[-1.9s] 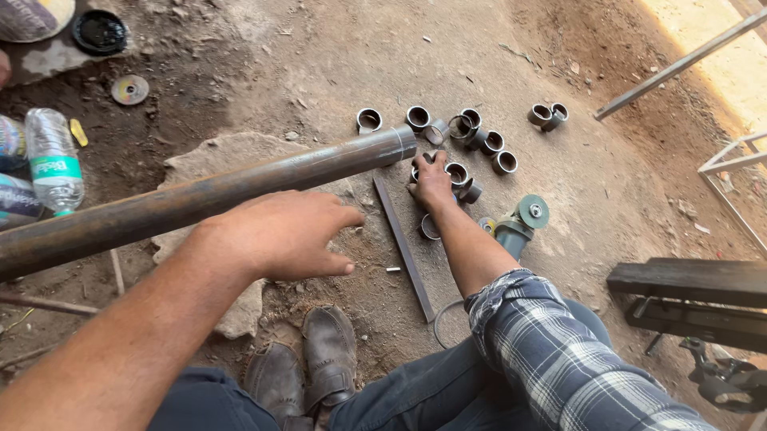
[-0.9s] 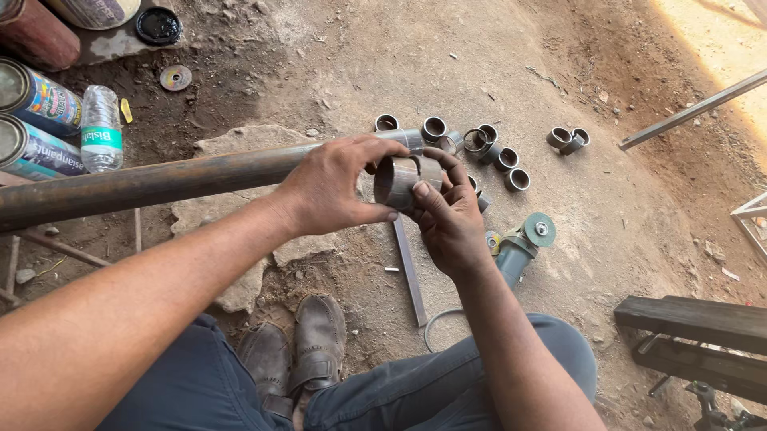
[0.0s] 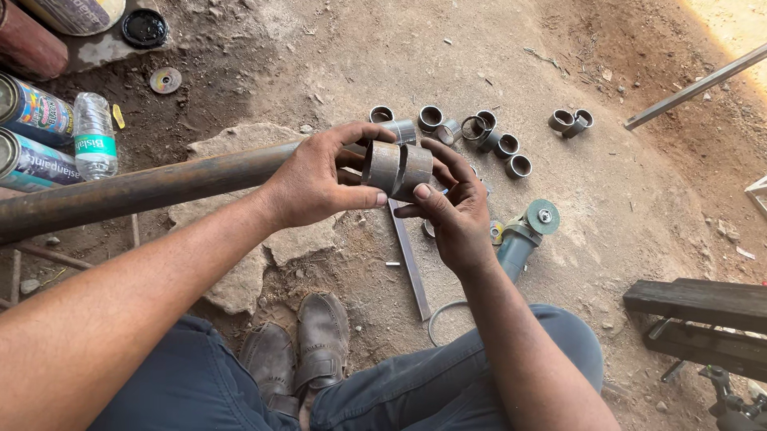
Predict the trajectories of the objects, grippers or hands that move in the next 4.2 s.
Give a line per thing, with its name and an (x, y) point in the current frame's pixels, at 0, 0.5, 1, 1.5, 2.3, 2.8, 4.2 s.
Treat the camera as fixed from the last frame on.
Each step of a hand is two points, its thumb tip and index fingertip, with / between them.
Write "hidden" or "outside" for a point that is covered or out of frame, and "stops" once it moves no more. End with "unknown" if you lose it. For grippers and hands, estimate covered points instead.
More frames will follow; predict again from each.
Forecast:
short steel pipe ring: (381, 168) (379, 169) (377, 175) (382, 182) (386, 180) (384, 182) (381, 195)
short steel pipe ring: (415, 174) (409, 175) (409, 180) (415, 187) (420, 185) (416, 187) (409, 207)
left hand: (383, 204)/(391, 139) (388, 208)/(390, 142) (386, 212)/(394, 147) (388, 216)/(403, 149) (395, 223)/(407, 149) (393, 218)/(403, 156) (397, 230)/(404, 141)
right hand: (419, 189)/(424, 141) (410, 195)/(418, 143) (409, 206)/(416, 146) (408, 214)/(417, 153) (413, 212)/(425, 151) (405, 214)/(418, 151) (383, 233)/(447, 153)

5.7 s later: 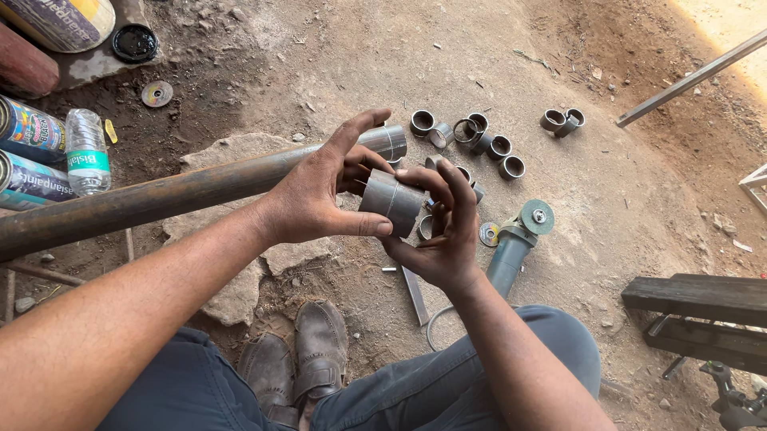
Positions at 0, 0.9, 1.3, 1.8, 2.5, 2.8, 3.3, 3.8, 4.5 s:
short steel pipe ring: (378, 198) (372, 180) (361, 190) (356, 185) (375, 183) (373, 182) (373, 184) (370, 186) (387, 193)
short steel pipe ring: (405, 208) (417, 178) (418, 177) (397, 184) (403, 183) (404, 183) (404, 185) (398, 192) (413, 201)
left hand: (394, 229)/(384, 106) (389, 220)/(392, 132) (366, 221)/(364, 172) (359, 212)/(362, 149) (381, 212)/(386, 155) (385, 216)/(386, 156) (386, 217)/(387, 155) (384, 209)/(379, 167) (386, 207)/(386, 149)
right hand: (380, 236)/(443, 162) (419, 194)/(430, 151) (409, 198)/(432, 143) (393, 209)/(416, 149) (395, 207)/(413, 152) (397, 208)/(411, 156) (397, 208)/(409, 159) (379, 243)/(419, 142) (384, 231)/(415, 162)

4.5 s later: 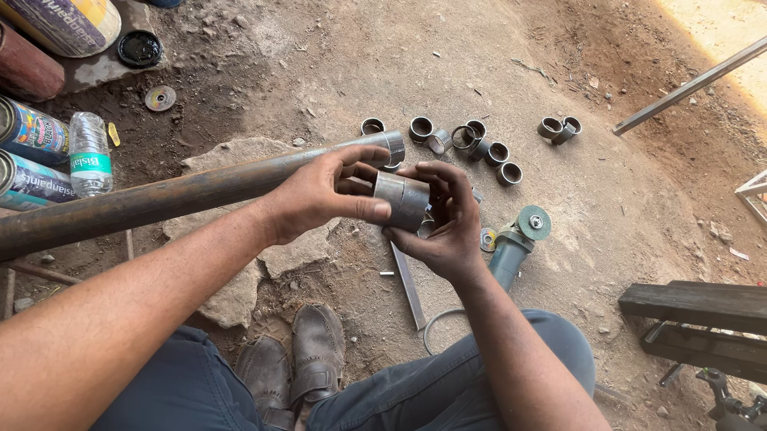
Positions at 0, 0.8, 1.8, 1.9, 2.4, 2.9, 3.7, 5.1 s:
short steel pipe ring: (388, 198) (380, 191) (377, 194) (375, 197) (378, 183) (382, 188) stops
short steel pipe ring: (413, 205) (408, 201) (408, 202) (410, 203) (416, 188) (410, 197) (410, 206) (412, 204)
left hand: (388, 210)/(387, 154) (393, 219)/(390, 158) (388, 228)/(389, 142) (390, 233)/(399, 140) (392, 222)/(389, 155) (395, 216)/(394, 167) (396, 222)/(396, 159) (393, 197)/(392, 160)
right hand: (385, 235)/(416, 167) (379, 232)/(428, 150) (386, 251)/(430, 138) (411, 228)/(426, 139) (406, 219)/(424, 159) (393, 230)/(412, 170) (382, 232)/(420, 157) (382, 234)/(439, 147)

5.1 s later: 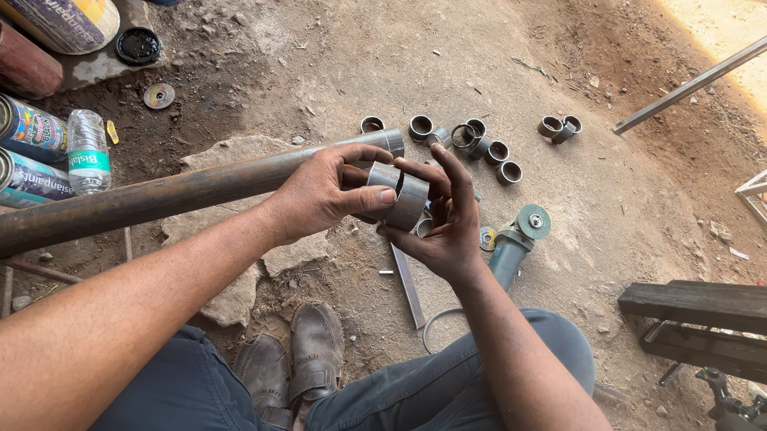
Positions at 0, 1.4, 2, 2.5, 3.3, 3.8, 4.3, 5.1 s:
short steel pipe ring: (382, 192) (387, 195) (377, 193) (375, 209) (392, 228) (385, 228) (370, 196) (374, 213)
short steel pipe ring: (410, 202) (413, 206) (405, 203) (404, 220) (420, 236) (412, 238) (397, 201) (401, 217)
left hand: (390, 195)/(389, 158) (391, 222)/(398, 149) (382, 219)/(389, 134) (377, 242)/(408, 145) (388, 258)/(428, 197) (385, 264)/(420, 192) (375, 228)/(386, 143) (388, 220)/(389, 177)
right hand: (380, 232)/(437, 145) (381, 227)/(454, 144) (371, 241)/(458, 140) (474, 175)/(399, 162) (451, 173)/(397, 173) (437, 175)/(386, 185) (463, 172)/(426, 146) (357, 248)/(411, 151)

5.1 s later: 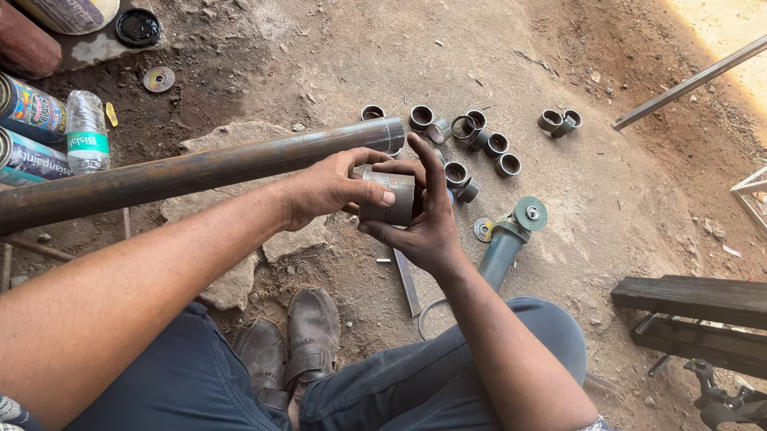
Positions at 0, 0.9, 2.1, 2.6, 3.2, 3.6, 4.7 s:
short steel pipe ring: (375, 195) (377, 204) (384, 178) (384, 181) (386, 187) (391, 196) (404, 202)
short steel pipe ring: (401, 200) (404, 199) (394, 156) (393, 158) (394, 160) (396, 169) (410, 178)
left hand: (389, 201)/(390, 162) (370, 235)/(413, 170) (376, 193)/(383, 136) (371, 200)/(378, 140) (370, 211)/(378, 143) (370, 217)/(385, 154) (386, 224)/(405, 170)
right hand: (358, 229)/(413, 134) (380, 228)/(411, 131) (387, 206)/(412, 135) (386, 212)/(407, 143) (401, 223)/(425, 140) (413, 229)/(427, 165) (427, 231)/(439, 177)

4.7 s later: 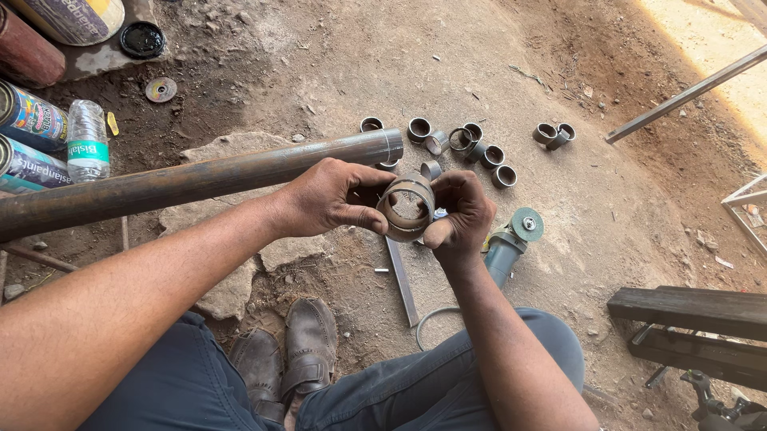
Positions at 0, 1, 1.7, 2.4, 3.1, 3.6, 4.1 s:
short steel pipe ring: (405, 213) (368, 262) (339, 248) stops
short steel pipe ring: (411, 189) (374, 240) (358, 227) stops
green angle grinder: (505, 251) (505, 251) (505, 251) (505, 251) (505, 251) (496, 267) (495, 266)
left hand: (387, 235)/(405, 180) (322, 223)/(325, 166) (321, 229)/(324, 178) (368, 210)/(372, 167) (353, 209)/(361, 167) (356, 196)/(358, 169) (351, 191)/(339, 180)
right hand: (428, 243)/(440, 188) (365, 256)/(366, 232) (375, 398)/(340, 317) (512, 371)/(516, 308) (530, 282)/(532, 226) (482, 250)/(526, 262) (475, 257)/(506, 269)

